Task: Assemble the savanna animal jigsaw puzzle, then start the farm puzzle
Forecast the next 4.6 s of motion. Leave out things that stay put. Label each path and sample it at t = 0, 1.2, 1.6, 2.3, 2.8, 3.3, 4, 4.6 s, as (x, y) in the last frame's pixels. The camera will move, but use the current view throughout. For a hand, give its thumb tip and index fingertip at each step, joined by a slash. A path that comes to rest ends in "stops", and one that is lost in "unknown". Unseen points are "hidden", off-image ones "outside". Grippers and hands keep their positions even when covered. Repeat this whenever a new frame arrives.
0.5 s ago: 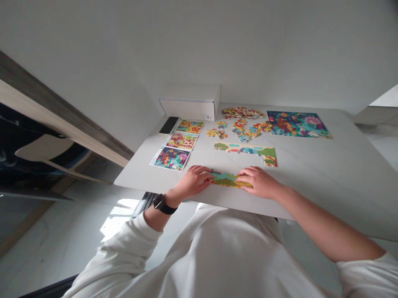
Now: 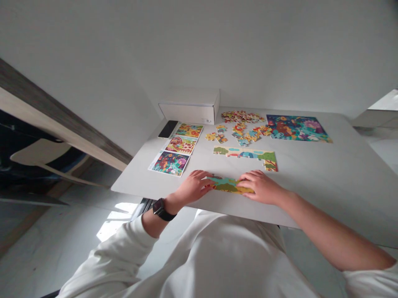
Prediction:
left hand: (212, 187)/(215, 184) (209, 134)/(214, 129) (216, 140)/(218, 138) (210, 139)/(217, 133) (210, 139)/(213, 135) (216, 139)/(218, 140) (216, 141)/(220, 139) (213, 140)/(218, 134)
right hand: (244, 193)/(237, 188) (255, 143)/(250, 137) (240, 142)/(239, 137) (247, 141)/(242, 138) (248, 131)/(246, 130) (240, 132)/(234, 131) (248, 131)/(239, 129) (251, 132)/(244, 130)

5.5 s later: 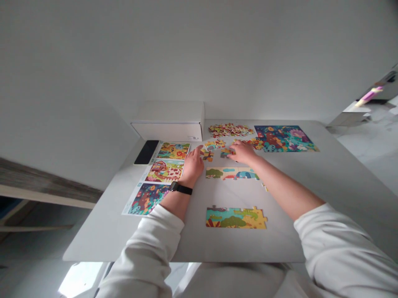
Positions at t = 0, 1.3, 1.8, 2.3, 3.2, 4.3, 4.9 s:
grey and teal jigsaw piece: (226, 154) (219, 194) (215, 199) (214, 202) (211, 201) stops
left hand: (199, 159)/(204, 146) (220, 196)/(217, 189) (213, 199)/(211, 193) (212, 199)/(211, 191) (210, 199)/(210, 191) (203, 165)/(205, 159) (203, 164)/(197, 162)
right hand: (228, 156)/(229, 150) (224, 195)/(226, 190) (221, 196)/(220, 193) (222, 198)/(218, 197) (222, 210)/(216, 205) (256, 166)/(251, 166) (254, 168)/(249, 168)

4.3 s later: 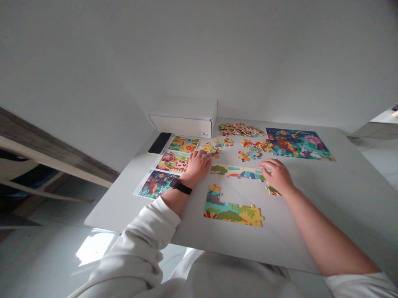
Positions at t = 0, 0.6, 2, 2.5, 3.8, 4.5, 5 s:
yellow and brown jigsaw piece: (213, 153) (207, 156) (224, 163) (222, 168) (218, 174) (215, 179) (215, 180)
left hand: (209, 161)/(212, 156) (209, 160)/(204, 157) (227, 170)/(220, 167) (223, 167)/(216, 165) (218, 171)/(213, 167) (213, 177)/(212, 174) (213, 176)/(212, 175)
right hand: (262, 168)/(257, 167) (259, 169)/(254, 169) (233, 169)/(232, 156) (226, 173)/(226, 161) (224, 180)/(217, 167) (221, 184)/(217, 179) (221, 185)/(217, 179)

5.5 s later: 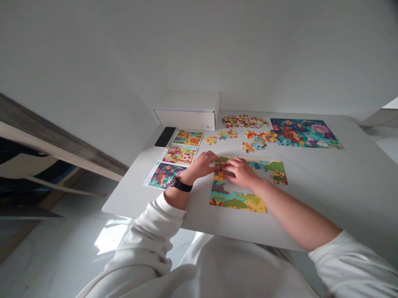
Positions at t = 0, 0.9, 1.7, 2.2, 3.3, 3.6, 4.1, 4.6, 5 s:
orange patterned jigsaw piece: (248, 147) (248, 147) (248, 147) (248, 147) (248, 147) (244, 147) (236, 146) stops
left hand: (218, 168)/(220, 162) (218, 177)/(221, 166) (220, 166)/(221, 160) (217, 157)/(218, 155) (219, 155)/(220, 154) (218, 155)/(220, 154) (220, 157)/(222, 153) (224, 160)/(223, 150) (224, 160)/(223, 150)
right hand: (225, 175)/(220, 171) (252, 187)/(246, 182) (258, 198)/(252, 191) (290, 157)/(284, 156) (259, 148)/(255, 146) (244, 147)/(234, 142) (251, 152)/(237, 148) (260, 149)/(248, 144) (269, 146)/(260, 143)

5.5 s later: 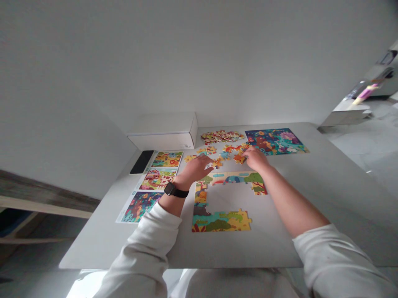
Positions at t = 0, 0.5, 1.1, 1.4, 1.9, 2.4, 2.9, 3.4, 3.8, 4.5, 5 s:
orange and yellow corner jigsaw piece: (239, 158) (237, 159) (237, 158) (237, 158) (235, 158) (236, 154) (272, 181) (269, 208) (273, 217) (271, 222) (271, 222)
left hand: (212, 167)/(214, 163) (218, 173)/(218, 168) (212, 171)/(216, 169) (213, 171)/(217, 169) (207, 171)/(213, 168) (210, 170)/(214, 167) (238, 199)/(242, 192) (250, 227)/(257, 220) (250, 227)/(256, 223) (226, 180)/(229, 176) (202, 149)/(205, 144)
right hand: (248, 157)/(240, 158) (246, 159)/(237, 157) (245, 160)/(237, 158) (247, 159)/(239, 158) (240, 158)/(238, 154) (239, 156)/(240, 152) (272, 181)/(274, 168) (269, 208)/(267, 200) (275, 216)/(272, 210) (271, 196)/(269, 191) (251, 150)/(249, 148)

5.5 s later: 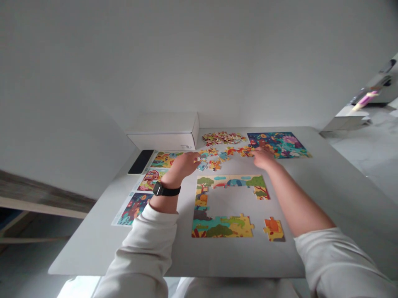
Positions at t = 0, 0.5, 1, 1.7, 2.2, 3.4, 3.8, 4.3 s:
red and yellow striped jigsaw piece: hidden hidden hidden hidden (247, 155) (249, 158) (253, 151) (265, 191)
red and orange jigsaw piece: hidden (244, 157) (237, 161) stops
left hand: (198, 162)/(200, 158) (208, 164)/(210, 161) (209, 164)/(211, 161) (209, 165)/(210, 162) (208, 165)/(210, 160) (210, 164)/(212, 159) (213, 165)/(216, 155) (248, 207)/(253, 187)
right hand: (254, 159)/(248, 155) (246, 162)/(242, 161) (241, 161)/(241, 156) (241, 163)/(240, 160) (255, 157)/(248, 153) (247, 162)/(248, 156) (254, 151)/(254, 145) (266, 189)/(261, 180)

